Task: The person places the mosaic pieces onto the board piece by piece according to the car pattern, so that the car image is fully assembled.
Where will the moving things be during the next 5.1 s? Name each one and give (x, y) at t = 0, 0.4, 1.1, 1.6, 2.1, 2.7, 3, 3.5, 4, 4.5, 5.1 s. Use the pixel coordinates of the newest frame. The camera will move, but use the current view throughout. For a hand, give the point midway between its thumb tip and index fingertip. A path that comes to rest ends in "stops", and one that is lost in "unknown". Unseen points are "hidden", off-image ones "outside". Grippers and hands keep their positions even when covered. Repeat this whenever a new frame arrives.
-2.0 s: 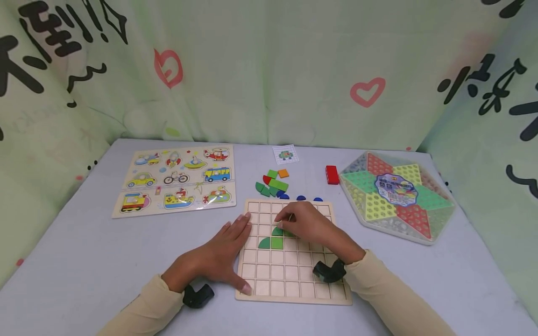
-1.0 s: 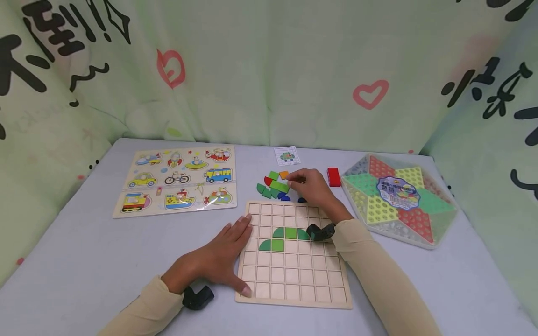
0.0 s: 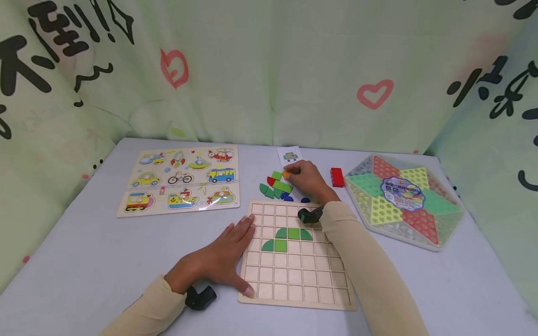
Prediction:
orange square tile: (286, 175) (287, 177) (289, 177) (288, 190) (287, 215) (289, 236) (292, 243) stops
right hand: (293, 173) (292, 176) (295, 176) (293, 189) (293, 212) (295, 231) (298, 238) (298, 241) (295, 225) (291, 206) (288, 183)

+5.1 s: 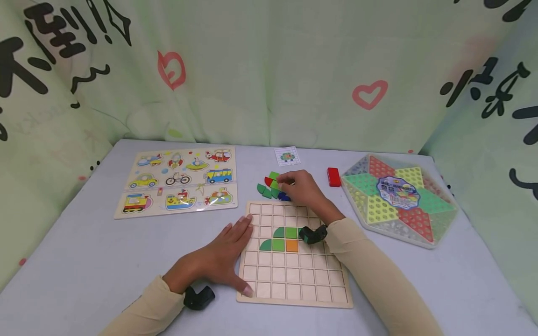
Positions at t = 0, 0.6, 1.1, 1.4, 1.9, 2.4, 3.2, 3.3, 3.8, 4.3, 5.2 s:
red quarter-circle tile: (268, 181) (268, 181) (264, 181) (265, 182) (265, 182) (266, 182) (276, 164) (278, 165) (285, 172) (291, 183) (298, 229)
right hand: (285, 183) (282, 179) (272, 180) (272, 182) (272, 182) (273, 180) (283, 165) (285, 164) (292, 172) (298, 180) (304, 226)

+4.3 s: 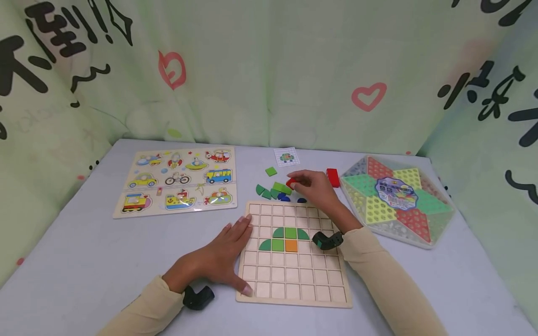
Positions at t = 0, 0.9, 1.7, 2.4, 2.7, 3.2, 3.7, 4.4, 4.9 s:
red quarter-circle tile: (291, 183) (297, 229) (302, 246) stops
right hand: (297, 181) (303, 226) (308, 244) (306, 240) (302, 230) (291, 211) (280, 195) (267, 184) (264, 185)

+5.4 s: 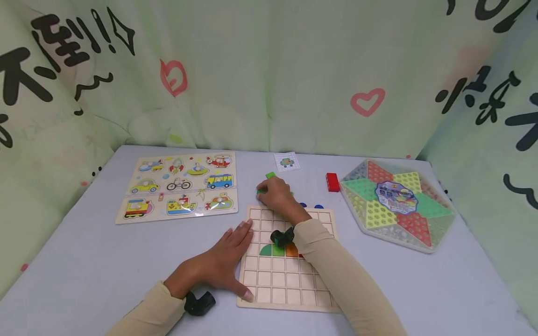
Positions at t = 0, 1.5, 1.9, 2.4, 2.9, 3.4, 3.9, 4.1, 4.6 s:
dark green quarter-circle tile: (260, 192) (288, 181) (290, 186) (299, 197) (307, 227) (315, 247) (317, 252) stops
right hand: (264, 192) (291, 182) (295, 185) (302, 195) (312, 225) (320, 241) (319, 248) (319, 247) (317, 239)

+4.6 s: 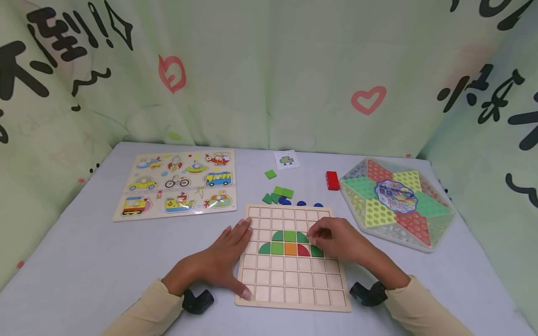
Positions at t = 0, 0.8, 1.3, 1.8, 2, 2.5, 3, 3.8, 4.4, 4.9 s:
dark green quarter-circle tile: (275, 197) (275, 197) (275, 197) (275, 197) (271, 195) (273, 194) (276, 193) (279, 174) (270, 210) (265, 234)
right hand: (316, 238) (292, 210) (287, 197) (279, 193) (276, 193) (278, 194) (281, 193) (284, 174) (274, 208) (270, 232)

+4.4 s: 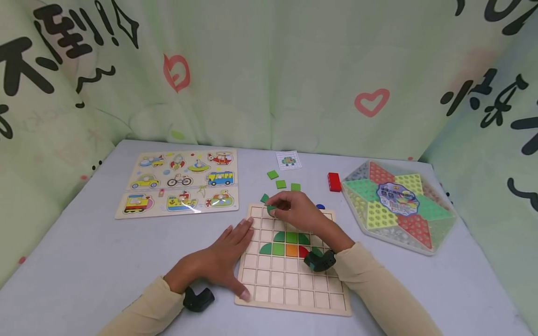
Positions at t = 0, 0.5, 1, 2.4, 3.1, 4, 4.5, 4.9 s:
dark green quarter-circle tile: (272, 210) (266, 234) (266, 258) stops
right hand: (276, 208) (271, 232) (271, 255) (273, 238) (289, 202) (304, 183) stops

